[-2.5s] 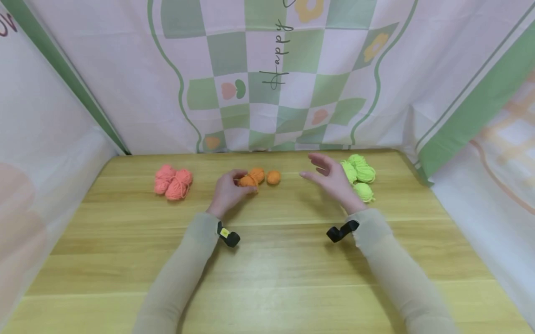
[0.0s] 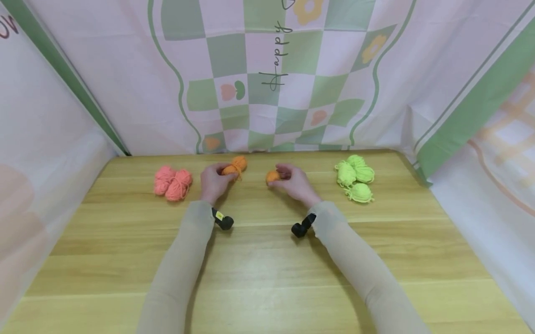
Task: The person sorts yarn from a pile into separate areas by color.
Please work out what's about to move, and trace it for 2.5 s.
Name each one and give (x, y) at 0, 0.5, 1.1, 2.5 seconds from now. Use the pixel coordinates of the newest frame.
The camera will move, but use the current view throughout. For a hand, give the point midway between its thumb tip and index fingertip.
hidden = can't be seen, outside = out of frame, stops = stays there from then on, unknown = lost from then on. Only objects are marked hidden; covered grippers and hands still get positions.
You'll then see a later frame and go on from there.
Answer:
small orange yarn ball: (273, 177) (273, 176) (266, 174) (245, 173)
right hand: (284, 174) (283, 175) (277, 173) (256, 173)

